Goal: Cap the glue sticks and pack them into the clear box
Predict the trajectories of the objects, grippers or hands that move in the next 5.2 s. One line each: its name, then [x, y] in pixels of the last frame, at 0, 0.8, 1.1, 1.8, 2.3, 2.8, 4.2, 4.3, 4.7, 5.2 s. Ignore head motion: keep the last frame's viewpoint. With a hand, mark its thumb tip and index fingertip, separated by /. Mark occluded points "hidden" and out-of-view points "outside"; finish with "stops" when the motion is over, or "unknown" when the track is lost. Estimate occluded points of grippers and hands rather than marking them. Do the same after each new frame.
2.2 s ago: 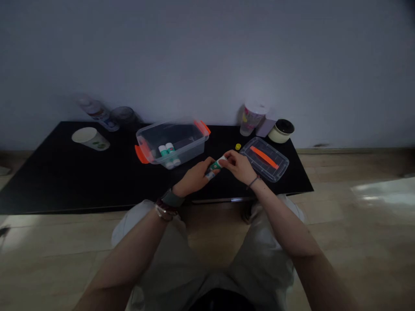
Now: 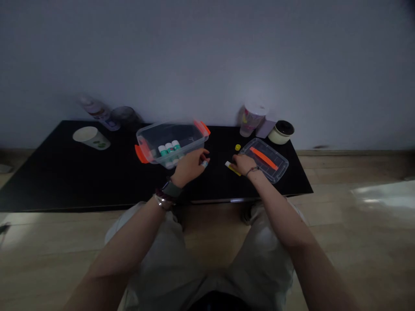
yellow glue stick: [233, 168] [214, 158] [211, 155] [211, 159] [215, 166] [216, 166] [216, 159] [213, 155] [212, 155] [218, 167]
yellow glue cap: [237, 148] [238, 148] [238, 148] [222, 155] [222, 161] [222, 161] [216, 147] [208, 150] [205, 150] [211, 159]
left hand: [209, 161]/[209, 155] [215, 165]/[215, 158] [212, 162]/[212, 156] [212, 163]/[211, 165] [217, 168]/[215, 174] [221, 167]/[217, 175] [211, 153]/[212, 149] [212, 153]/[212, 149] [212, 150]/[215, 151] [212, 153]/[217, 158]
right hand: [231, 165]/[233, 162] [230, 140]/[230, 142] [239, 148]/[241, 144] [220, 161]/[222, 156] [221, 164]/[220, 159] [221, 153]/[230, 163] [214, 155]/[217, 152] [211, 159]/[214, 155] [209, 159]/[211, 160] [211, 159]/[211, 166]

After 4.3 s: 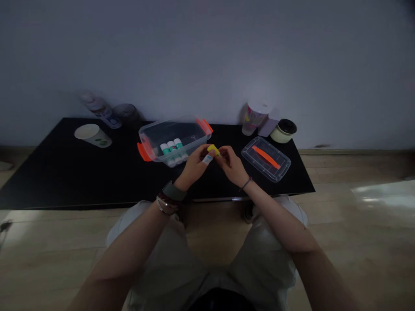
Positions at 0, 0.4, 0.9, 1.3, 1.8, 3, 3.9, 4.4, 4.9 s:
green and white glue stick: [179, 145] [179, 145] [179, 145] [179, 146] [180, 146] [211, 160] stops
yellow glue stick: [216, 154] [215, 154] [221, 165] [227, 155] [231, 151] [221, 161] [231, 162] stops
yellow glue cap: [211, 149] [209, 149] [215, 158] [225, 143] [234, 139] hidden [229, 158] stops
clear box with orange latches: [175, 142] [175, 142] [175, 142] [175, 142] [177, 142] [215, 155] stops
clear lid with orange handle: [267, 159] [267, 159] [267, 159] [267, 159] [267, 159] [267, 159] [268, 156] [268, 155] [252, 154]
left hand: [215, 151]/[215, 147] [216, 148]/[219, 149] [216, 151]/[221, 156] [192, 147]/[189, 134] [174, 158]/[178, 152] [205, 173]/[211, 174] [205, 173]/[210, 173] [205, 174]/[210, 173] [212, 171]/[213, 156]
right hand: [215, 157]/[217, 153] [213, 158]/[214, 158] [215, 157]/[214, 165] [226, 148]/[223, 155] [231, 145]/[230, 150] [218, 164]/[218, 154] [252, 165]/[256, 158] [252, 165]/[260, 150] unknown

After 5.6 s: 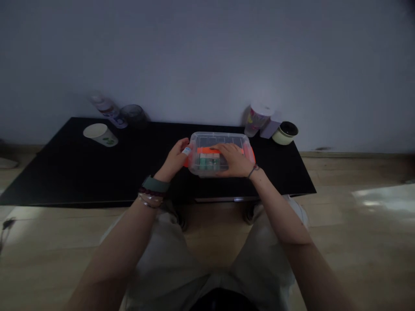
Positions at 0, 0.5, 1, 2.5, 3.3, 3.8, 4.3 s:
left hand: [191, 145]/[190, 139] [194, 141]/[192, 131] [205, 144]/[202, 132] [212, 150]/[203, 133] [194, 143]/[185, 138] unknown
right hand: [215, 175]/[209, 150] [228, 151]/[234, 136] [227, 152]/[232, 136] [243, 148]/[247, 147] [233, 153]/[237, 139] [235, 149]/[237, 140] [235, 147]/[235, 140]

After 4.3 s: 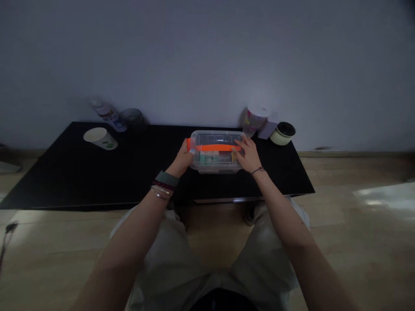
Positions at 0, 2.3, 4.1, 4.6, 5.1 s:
clear box with orange latches: [217, 155] [219, 154] [222, 159] [254, 205] [231, 236]
clear lid with orange handle: [217, 148] [220, 143] [222, 150] [254, 197] [231, 232]
white drawer: hidden [247, 207] [245, 252] stops
left hand: [196, 147]/[187, 136] [209, 214]/[220, 208] [209, 244]/[223, 244] [195, 217]/[200, 212] [217, 228]/[225, 210]
right hand: [232, 149]/[233, 142] [231, 205]/[229, 205] [219, 156]/[223, 147] [252, 207]/[248, 194] unknown

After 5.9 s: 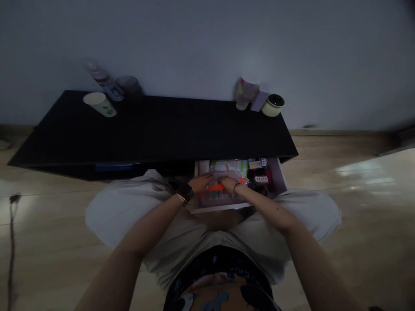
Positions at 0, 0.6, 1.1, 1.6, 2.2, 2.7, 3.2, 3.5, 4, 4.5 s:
clear box with orange latches: [219, 188] [221, 188] [222, 187] [222, 175] hidden hidden hidden hidden hidden hidden
clear lid with orange handle: [219, 186] [221, 186] [222, 184] [222, 172] hidden hidden hidden hidden hidden hidden
white drawer: [241, 185] [241, 185] [240, 185] [239, 176] [242, 170] stops
left hand: [207, 186]/[216, 177] [207, 187]/[216, 179] [207, 182]/[216, 175] [212, 175]/[214, 164] [204, 174]/[207, 157] [201, 164]/[205, 152] [198, 161]/[204, 153] [198, 162]/[205, 152] [199, 162]/[205, 152] [201, 162]/[212, 151]

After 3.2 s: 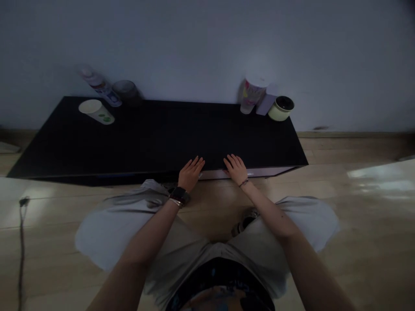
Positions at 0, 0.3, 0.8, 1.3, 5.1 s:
left hand: [199, 171]/[206, 161] [199, 171]/[207, 161] [199, 172]/[206, 161] [200, 179]/[213, 165] outside
right hand: [224, 169]/[223, 160] [224, 169]/[223, 160] [225, 167]/[223, 160] [224, 190]/[217, 186] [231, 173]/[232, 166]

